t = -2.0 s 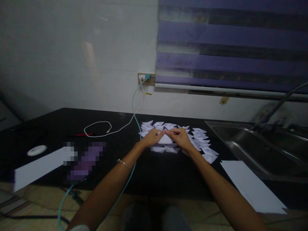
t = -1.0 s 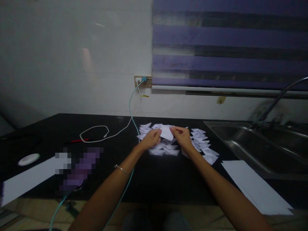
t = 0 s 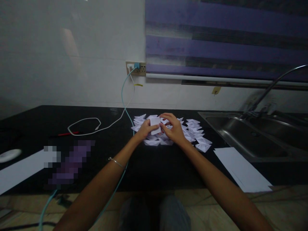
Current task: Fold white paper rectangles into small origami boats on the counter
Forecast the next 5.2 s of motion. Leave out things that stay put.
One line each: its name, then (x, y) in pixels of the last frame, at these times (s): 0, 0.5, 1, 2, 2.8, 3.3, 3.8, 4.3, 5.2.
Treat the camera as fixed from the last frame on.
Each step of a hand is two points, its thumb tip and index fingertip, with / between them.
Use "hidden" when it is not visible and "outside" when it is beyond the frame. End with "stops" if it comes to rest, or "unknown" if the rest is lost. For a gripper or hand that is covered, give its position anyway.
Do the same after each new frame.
folded white origami paper: (155, 125) (158, 122) (160, 124) (158, 123) (158, 121) (160, 119) (161, 118) (160, 120) (161, 120)
left hand: (162, 126)/(161, 123) (160, 127)/(161, 125) (162, 130)/(163, 118) (159, 121)/(160, 119) (156, 117)/(157, 121) (158, 117)/(156, 120) (156, 116)/(158, 115) (158, 122)/(157, 118) (158, 120)/(154, 120)
right hand: (161, 124)/(158, 117) (154, 126)/(162, 124) (159, 122)/(162, 120) (159, 129)/(158, 126) (159, 129)/(156, 129) (157, 127)/(156, 127) (162, 122)/(162, 124) (164, 121)/(163, 122) (164, 118)/(165, 119)

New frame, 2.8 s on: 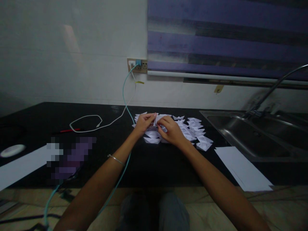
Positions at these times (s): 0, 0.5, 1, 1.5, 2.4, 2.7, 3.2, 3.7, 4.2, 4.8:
left hand: (157, 115)/(158, 119) (159, 115)/(158, 118) (157, 114)/(159, 113) (160, 120)/(158, 116) (159, 118)/(155, 118) (158, 118)/(154, 117) (158, 118)/(154, 116) (159, 120)/(157, 118) (159, 120)/(157, 122) (157, 119)/(157, 119)
right hand: (160, 127)/(157, 127) (158, 125)/(157, 125) (163, 121)/(163, 122) (165, 119)/(165, 120) (165, 116)/(166, 117) (164, 118)/(165, 120) (163, 119)/(165, 121) (161, 119)/(163, 119) (160, 122)/(160, 121) (161, 122)/(161, 120)

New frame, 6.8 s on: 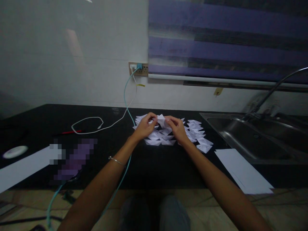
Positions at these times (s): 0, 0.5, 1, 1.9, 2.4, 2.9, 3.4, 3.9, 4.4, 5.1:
folded white origami paper: (161, 120) (162, 120) (162, 123) (163, 124) (162, 129) (162, 127) (164, 124) (163, 125) (161, 123) (161, 121)
left hand: (158, 119)/(157, 119) (157, 117)/(155, 118) (157, 121)/(156, 118) (158, 120)/(155, 116) (160, 121)/(159, 127) (163, 124)/(159, 130) (163, 123)/(159, 132) (158, 123)/(156, 120) (158, 122)/(156, 120) (157, 120)/(156, 117)
right hand: (165, 119)/(162, 120) (168, 117)/(168, 127) (161, 123)/(163, 118) (161, 123)/(162, 121) (161, 123)/(160, 125) (162, 121)/(161, 122) (164, 119)/(163, 121) (162, 121)/(164, 121) (163, 123)/(162, 120) (162, 124)/(161, 116)

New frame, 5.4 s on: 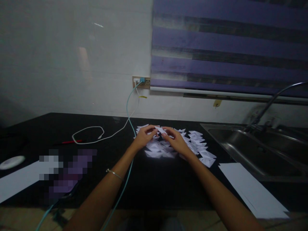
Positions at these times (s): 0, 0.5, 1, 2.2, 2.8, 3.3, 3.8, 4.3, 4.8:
folded white origami paper: (161, 131) (163, 133) (164, 134) (160, 139) (158, 144) (162, 137) (163, 139) (161, 129) (162, 131)
left hand: (159, 130)/(160, 129) (159, 132)/(158, 133) (162, 134)/(159, 134) (160, 134)/(160, 135) (161, 131)/(158, 138) (159, 129)/(158, 134) (164, 137)/(165, 136) (160, 130)/(156, 121) (157, 130)/(155, 127)
right hand: (163, 134)/(161, 129) (164, 136)/(167, 131) (163, 136)/(162, 134) (166, 132)/(163, 134) (162, 136)/(161, 138) (166, 131)/(165, 131) (162, 134)/(162, 132) (167, 130)/(169, 124) (167, 130)/(169, 121)

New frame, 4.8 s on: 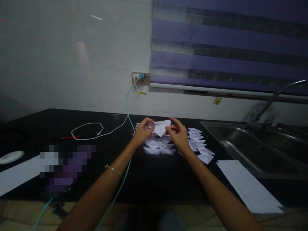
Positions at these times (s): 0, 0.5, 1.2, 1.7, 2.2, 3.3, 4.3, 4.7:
left hand: (156, 126)/(154, 124) (156, 129)/(154, 126) (156, 130)/(157, 127) (153, 127)/(154, 125) (154, 126)/(154, 125) (158, 129)/(157, 128) (159, 131)/(160, 134) (159, 130)/(160, 134)
right hand: (167, 127)/(168, 118) (165, 130)/(168, 125) (165, 131)/(166, 127) (168, 129)/(169, 125) (168, 127)/(169, 124) (167, 129)/(170, 118) (169, 126)/(174, 120) (169, 127)/(173, 120)

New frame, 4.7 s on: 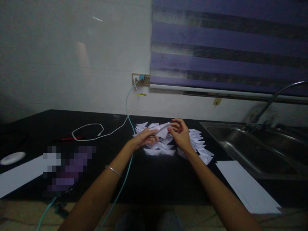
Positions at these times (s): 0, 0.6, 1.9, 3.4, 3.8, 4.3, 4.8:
left hand: (159, 131)/(160, 135) (162, 134)/(158, 142) (160, 132)/(156, 142) (156, 128)/(156, 131) (156, 128)/(157, 129) stops
right hand: (169, 128)/(173, 121) (166, 128)/(166, 129) (167, 131)/(168, 132) (170, 127)/(168, 129) (169, 128)/(167, 127) (169, 127)/(168, 131) (168, 128)/(166, 128)

